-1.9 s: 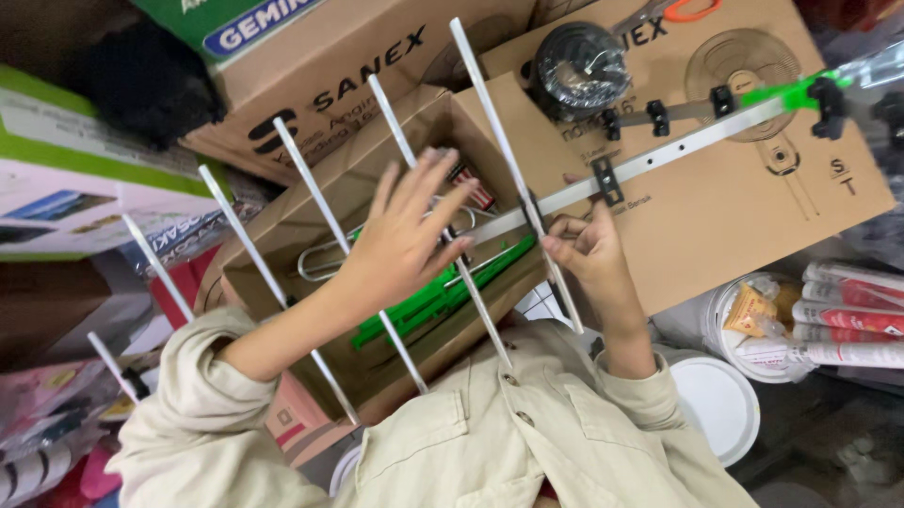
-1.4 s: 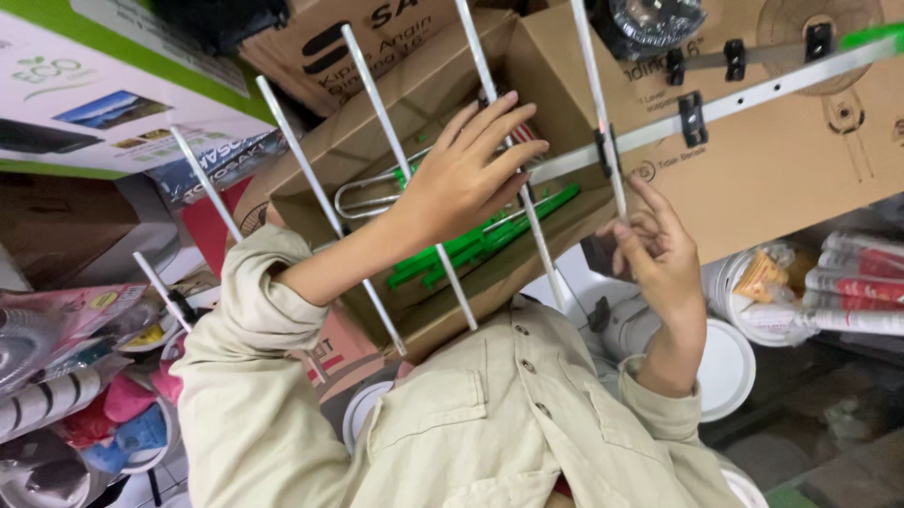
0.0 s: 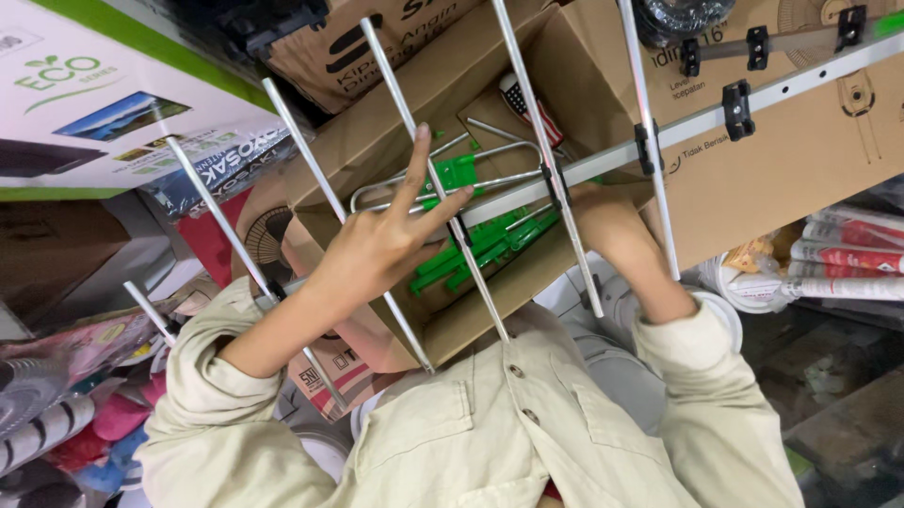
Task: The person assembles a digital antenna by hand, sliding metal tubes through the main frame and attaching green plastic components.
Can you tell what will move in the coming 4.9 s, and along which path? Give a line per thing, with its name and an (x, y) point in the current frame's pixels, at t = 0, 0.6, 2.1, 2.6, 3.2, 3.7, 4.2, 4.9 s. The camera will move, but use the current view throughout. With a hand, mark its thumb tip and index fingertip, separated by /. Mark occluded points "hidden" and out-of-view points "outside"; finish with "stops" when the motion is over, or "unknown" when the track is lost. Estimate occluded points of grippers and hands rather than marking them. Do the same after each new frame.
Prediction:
aluminium antenna frame with cross rods and green bracket: (552, 181) (536, 174) (555, 201) (607, 169) (541, 70) (527, 109) (518, 116) (517, 117)
left hand: (436, 245)/(467, 194) (419, 248)/(434, 200) (406, 247)/(451, 217) (435, 226)/(490, 196) (455, 140)/(435, 102) (468, 158)/(414, 165) (460, 154)/(414, 157) (460, 153)/(409, 162)
right hand: (570, 210)/(571, 204) (550, 203)/(545, 196) (733, 188)/(711, 134) (806, 118)/(802, 99) (708, 36)/(709, 5) (667, 66)/(662, 37) (631, 128)/(648, 87) (545, 216)/(501, 200)

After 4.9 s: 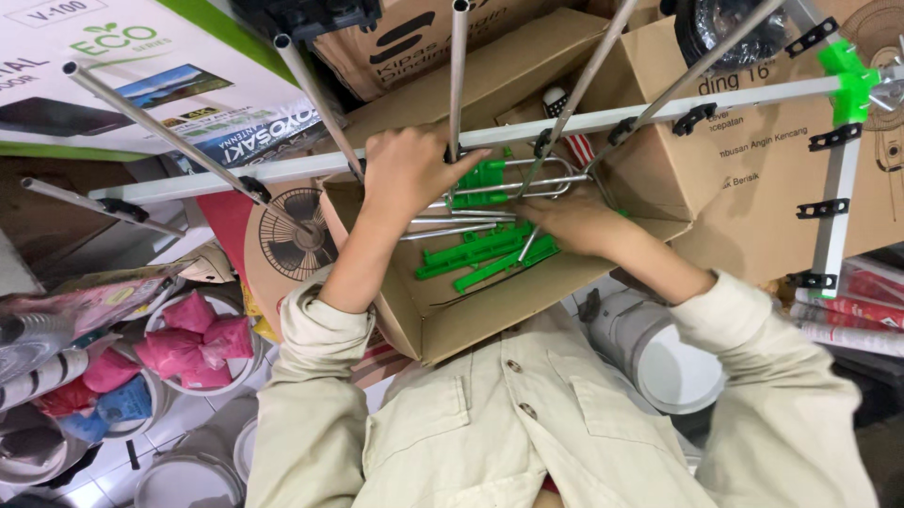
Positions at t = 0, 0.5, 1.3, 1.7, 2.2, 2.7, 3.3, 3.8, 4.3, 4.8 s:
aluminium antenna frame with cross rods and green bracket: (548, 130) (543, 123) (539, 115) (540, 112) (541, 108) (540, 113) (575, 129) (610, 131) (553, 158) (557, 151)
silver metal tube: hidden hidden (490, 195) (484, 197) (522, 206) (739, 63) (885, 97) outside (775, 10) outside
left hand: (487, 159)/(434, 162) (479, 145)/(447, 122) (478, 139)/(452, 112) (474, 135)/(442, 112) (473, 132)/(432, 126) (474, 138)/(427, 134) (497, 159)/(461, 148) (536, 157)/(482, 156) (494, 186)/(447, 173) (635, 180)/(623, 123)
right hand: (562, 230)/(519, 209) (537, 218)/(530, 189) (591, 212)/(568, 187) (572, 225)/(567, 211) (644, 220)/(629, 200) (653, 159)/(642, 157) (736, 136)/(711, 118) (757, 129)/(753, 103) (685, 132)/(687, 118) (683, 122)/(691, 105)

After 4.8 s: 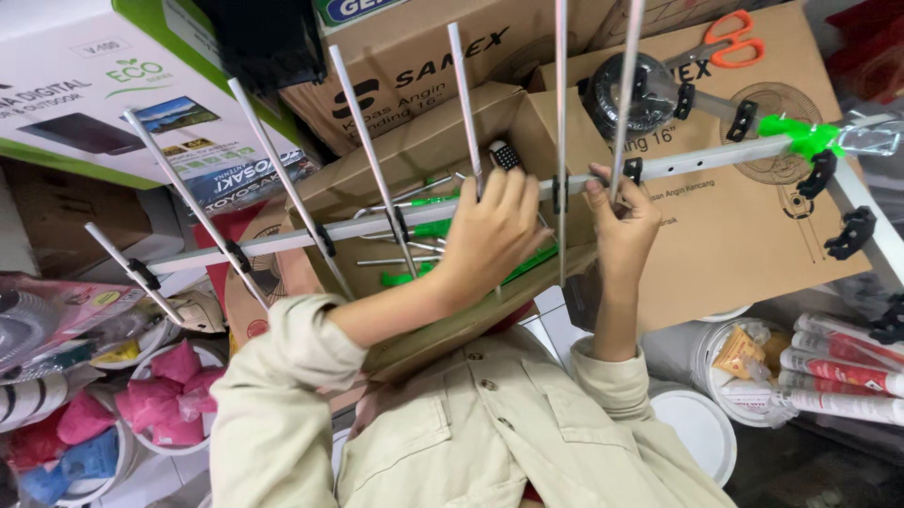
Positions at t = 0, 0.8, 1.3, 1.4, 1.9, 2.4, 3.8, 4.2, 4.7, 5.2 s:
aluminium antenna frame with cross rods and green bracket: (482, 203) (466, 203) (473, 213) (471, 215) (474, 207) (473, 217) (467, 219) (463, 209) (462, 211) (466, 219)
silver metal tube: (629, 78) (598, 50) (608, 64) (592, 68) (596, 53) (597, 82) (620, 133) (628, 119) (620, 130) (605, 158)
left hand: (542, 226)/(523, 178) (509, 200)/(524, 173) (519, 211)/(529, 181) (520, 210)/(531, 176) (523, 209)/(524, 188) (518, 212)/(525, 189) (531, 224)/(530, 190) (534, 210)/(522, 184) (533, 219)/(520, 188) (525, 225)/(530, 189)
right hand: (588, 181)/(596, 168) (632, 188)/(630, 157) (629, 201)/(683, 164) (633, 204)/(715, 167) (631, 182)/(690, 137) (632, 198)/(670, 152) (649, 237)/(645, 197) (637, 222)/(637, 177) (640, 191)/(627, 181) (633, 209)/(639, 214)

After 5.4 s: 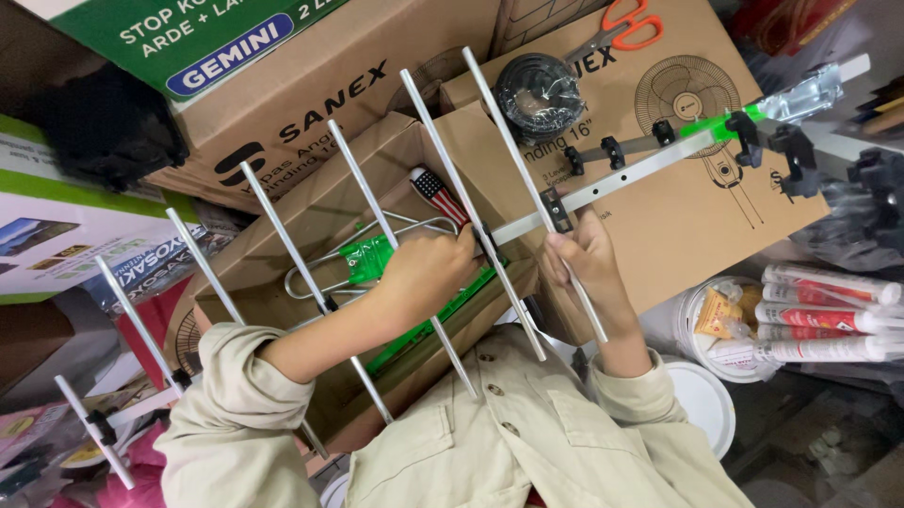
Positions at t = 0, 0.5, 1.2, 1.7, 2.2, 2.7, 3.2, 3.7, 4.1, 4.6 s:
silver metal tube: (537, 198) (545, 193) (549, 189) (547, 184) (550, 181) (547, 183) (548, 186) (543, 191) (546, 183) (555, 176)
left hand: (468, 265)/(463, 227) (471, 263)/(460, 227) (479, 269)/(459, 247) (476, 267)/(460, 239) (478, 267)/(461, 240) (476, 250)/(456, 238) (562, 164)/(527, 184) (564, 182)/(547, 199) (568, 183)/(522, 206) (485, 220)/(442, 212)
right hand: (555, 236)/(554, 209) (571, 235)/(554, 194) (572, 232)/(570, 221) (567, 230)/(552, 196) (570, 228)/(557, 198) (564, 229)/(554, 200) (561, 228)/(552, 204) (561, 238)/(556, 195) (566, 237)/(558, 195) (569, 226)/(565, 188)

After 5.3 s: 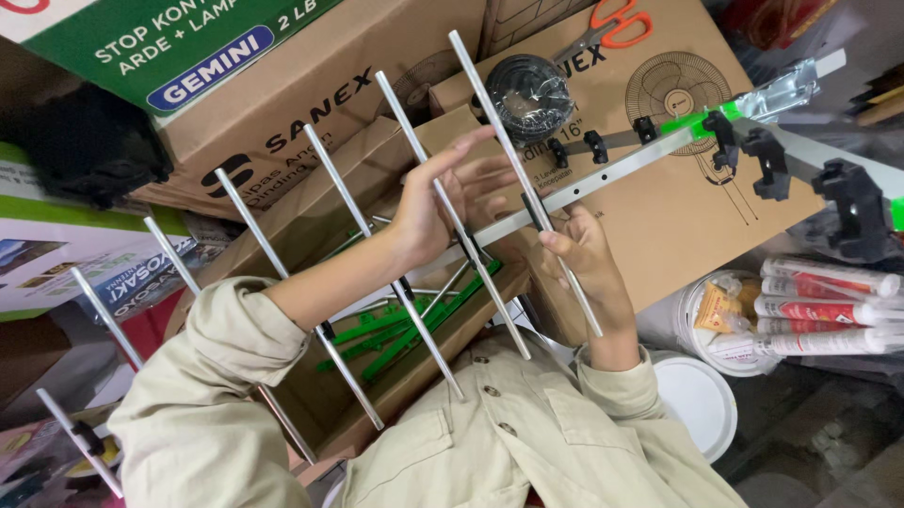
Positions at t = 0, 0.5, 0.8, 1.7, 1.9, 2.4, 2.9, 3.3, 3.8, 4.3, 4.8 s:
silver metal tube: (527, 186) (530, 183) (534, 187) (528, 194) (526, 194) (525, 191) (531, 184) (534, 177) (528, 170) (522, 162) (522, 178)
left hand: (461, 145)/(496, 131) (459, 192)/(415, 132) (503, 165)/(533, 134) (533, 198)/(529, 198) (529, 198)/(527, 199) (536, 197)/(536, 174) (468, 237)/(431, 221) (508, 207)/(527, 209) (511, 228)/(528, 219) (508, 224)/(530, 223) (501, 214)/(527, 219)
right hand: (546, 234)/(542, 202) (550, 234)/(544, 198) (551, 236)/(545, 206) (547, 243)/(546, 207) (544, 242)/(544, 210) (544, 239)/(542, 203) (543, 230)/(540, 197) (551, 235)/(537, 200) (555, 238)/(545, 223) (550, 238)/(538, 215) (554, 225)/(531, 215)

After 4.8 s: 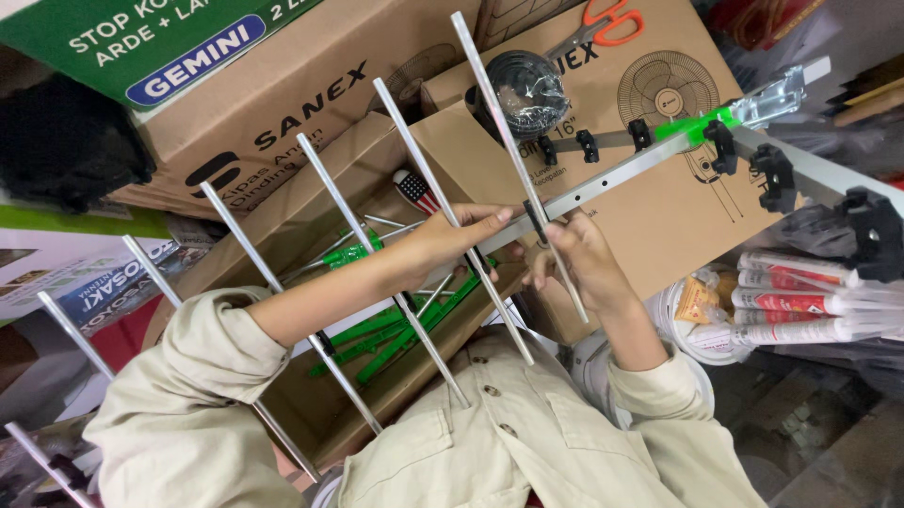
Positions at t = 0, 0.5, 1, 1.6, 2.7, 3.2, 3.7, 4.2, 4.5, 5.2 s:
silver metal tube: (524, 174) (517, 169) (517, 171) (519, 184) (521, 187) (527, 199) (527, 199) (529, 204) stops
left hand: (504, 211)/(528, 216) (503, 214)/(524, 218) (501, 227)/(515, 236) (506, 244)/(513, 239) stops
right hand: (557, 223)/(531, 212) (586, 197)/(582, 191) (520, 181)/(571, 209) (511, 190)/(562, 213) (563, 254)/(547, 273) (570, 264)/(562, 290) (572, 260)/(575, 289) (571, 266)/(578, 294) (572, 270)/(569, 300) (565, 273)/(560, 298)

